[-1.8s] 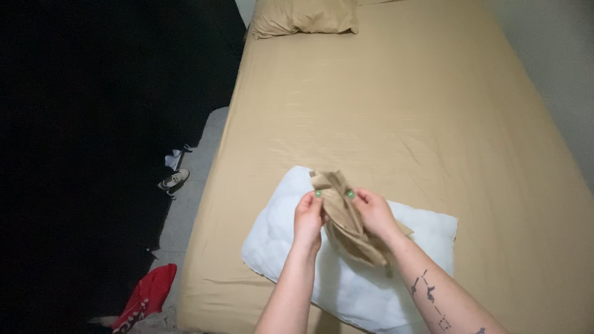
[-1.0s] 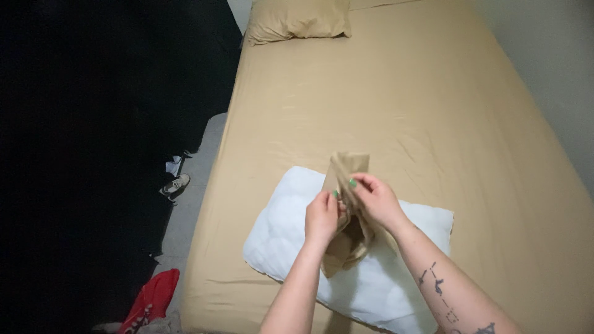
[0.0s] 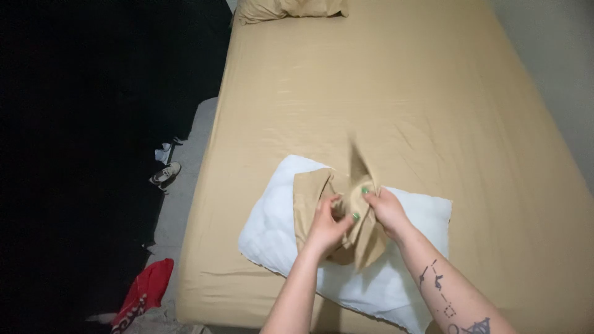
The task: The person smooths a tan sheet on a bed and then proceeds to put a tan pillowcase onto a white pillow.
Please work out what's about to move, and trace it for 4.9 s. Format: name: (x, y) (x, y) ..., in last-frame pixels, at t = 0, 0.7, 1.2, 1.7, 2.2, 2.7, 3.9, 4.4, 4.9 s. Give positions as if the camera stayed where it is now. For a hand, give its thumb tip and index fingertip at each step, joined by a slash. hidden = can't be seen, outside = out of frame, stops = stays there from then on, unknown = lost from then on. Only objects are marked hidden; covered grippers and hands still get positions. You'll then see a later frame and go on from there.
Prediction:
tan pillowcase: (351, 212) (351, 218) (352, 224) (352, 228) (350, 227) (349, 230) (350, 232) stops
left hand: (350, 217)/(334, 196) (336, 194)/(335, 202) (348, 196)/(344, 199) (349, 205)/(342, 198) (331, 198)/(332, 197) (337, 203)/(335, 195) (349, 213)/(340, 199) (354, 216)/(345, 193) (336, 207)/(340, 197)
right hand: (366, 195)/(361, 199) (362, 187)/(376, 171) (352, 199)/(350, 195) (353, 199)/(345, 199) (366, 198)/(356, 196) (358, 212)/(358, 199) (373, 206)/(359, 190) (376, 208)/(367, 191) (371, 213)/(364, 195)

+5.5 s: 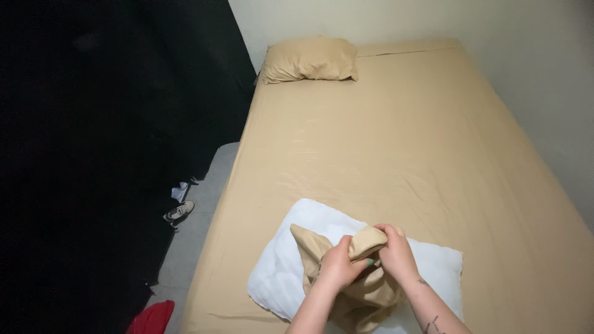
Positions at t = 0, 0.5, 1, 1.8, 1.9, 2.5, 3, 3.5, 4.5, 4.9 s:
tan pillowcase: (360, 278) (360, 277) (359, 279) (357, 262) (357, 261) (360, 246) (357, 261) (361, 257) (353, 250) (346, 246)
left hand: (365, 260)/(351, 240) (353, 248)/(349, 235) (350, 253)/(349, 239) (319, 240)/(319, 232) (312, 233)/(312, 228) (300, 217)/(301, 201) (334, 215)/(335, 211) (312, 228)/(311, 221) (321, 218)/(325, 206) (318, 221)/(329, 211)
right hand: (386, 246)/(378, 229) (374, 251)/(366, 228) (376, 253)/(370, 234) (398, 222)/(388, 204) (404, 217)/(394, 199) (425, 199)/(418, 178) (370, 234)/(380, 194) (368, 220)/(361, 211) (361, 218)/(355, 198) (359, 215)/(350, 200)

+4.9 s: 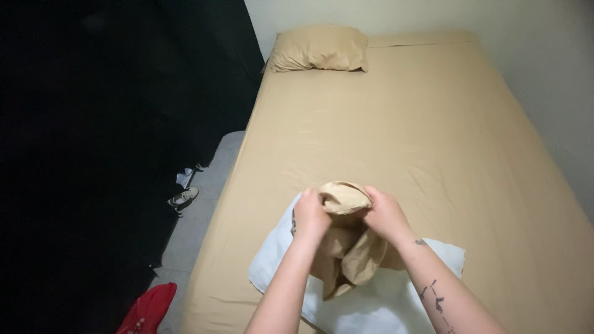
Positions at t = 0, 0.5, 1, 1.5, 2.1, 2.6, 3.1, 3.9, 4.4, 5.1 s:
tan pillowcase: (350, 238) (350, 252) (352, 252) (350, 261) (350, 263) (349, 257) (346, 258) (341, 247) (337, 209) (297, 205)
left hand: (322, 212)/(334, 202) (350, 223)/(341, 204) (333, 225)/(334, 209) (325, 227)/(322, 217) (336, 226)/(333, 218) (341, 236)/(336, 232) (332, 234)/(326, 235) (329, 216)/(323, 212) (316, 193)/(311, 176) (290, 220)/(281, 212)
right hand: (364, 208)/(356, 193) (364, 214)/(356, 199) (366, 219)/(362, 202) (345, 244)/(342, 220) (349, 231)/(352, 214) (353, 237)/(353, 228) (354, 232)/(353, 223) (344, 233)/(356, 222) (337, 189)/(323, 181) (290, 220)/(286, 219)

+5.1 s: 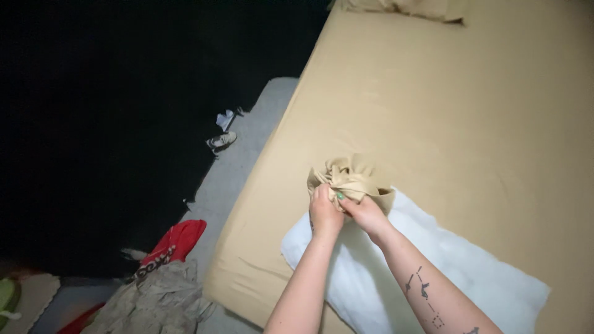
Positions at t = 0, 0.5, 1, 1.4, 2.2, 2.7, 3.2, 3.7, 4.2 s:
tan pillowcase: (352, 183) (345, 197) (337, 199) (338, 199) (374, 118) (539, 52) (473, 128) (469, 185) (468, 190)
white pillow: (408, 276) (417, 266) (400, 253) (401, 256) (439, 255) (485, 258) (489, 265) (461, 275) (465, 289)
left hand: (340, 197)/(332, 186) (305, 214)/(299, 200) (295, 230)/(289, 215) (295, 225)/(289, 212) (321, 100)/(314, 73) outside (529, 82)/(539, 67) (474, 219)/(493, 200) (473, 262)/(482, 229)
right hand: (342, 199)/(335, 195) (316, 257)/(315, 250) (304, 250)/(302, 238) (314, 245)/(314, 243) (370, 187)/(377, 182) (492, 146)/(486, 145) (478, 176)/(467, 162) (460, 187)/(476, 160) (459, 205)/(475, 173)

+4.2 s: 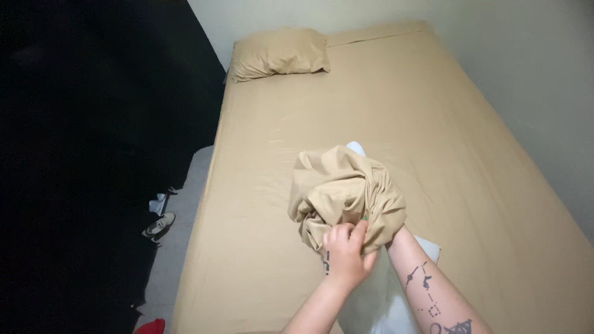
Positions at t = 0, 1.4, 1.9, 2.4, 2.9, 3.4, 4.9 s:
tan pillowcase: (346, 197) (340, 220) (340, 220) (339, 225) (337, 225) (338, 240) (356, 278)
white pillow: (376, 274) (373, 290) (374, 290) (374, 291) (372, 291) (386, 291) (397, 295)
left hand: (372, 250)/(365, 222) (341, 227)/(328, 223) (339, 227)/(331, 226) (348, 232)/(327, 210) (332, 231)/(328, 225) (357, 263)/(352, 242) (355, 242)/(358, 232)
right hand: (352, 209)/(354, 181) (380, 220)/(358, 220) (384, 212)/(375, 209) (375, 217)/(359, 218) (372, 220)/(354, 222) (376, 238)/(375, 232) (362, 234)/(360, 225)

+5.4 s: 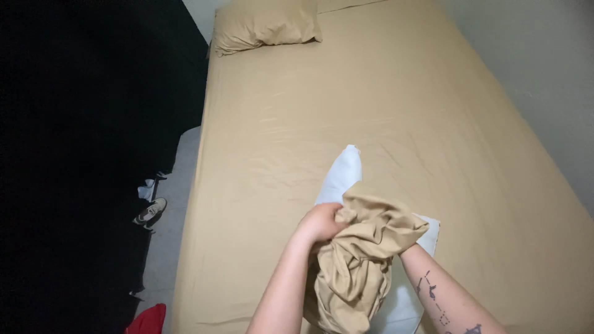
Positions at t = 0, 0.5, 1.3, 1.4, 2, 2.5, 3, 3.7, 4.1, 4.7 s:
tan pillowcase: (360, 255) (362, 257) (366, 251) (365, 251) (369, 257) (370, 259) (367, 251) (355, 260) (353, 249) (350, 244)
white pillow: (394, 271) (398, 273) (398, 277) (396, 278) (395, 279) (396, 280) (395, 277) (392, 283) stops
left hand: (350, 226)/(347, 210) (350, 240)/(353, 215) (349, 227)/(354, 220) (351, 221)/(357, 217) (362, 219)/(367, 214) (350, 216)/(338, 196) (352, 206)/(350, 199) (353, 221)/(355, 207) (348, 220)/(355, 214) (325, 203)/(333, 199)
right hand: (363, 216)/(361, 206) (370, 224)/(367, 213) (385, 212)/(371, 210) (383, 220)/(372, 218) (393, 220)/(381, 222) (392, 221)/(391, 214) (374, 218)/(380, 201) (368, 221)/(365, 206) (371, 198)/(354, 196) (395, 224)/(376, 222)

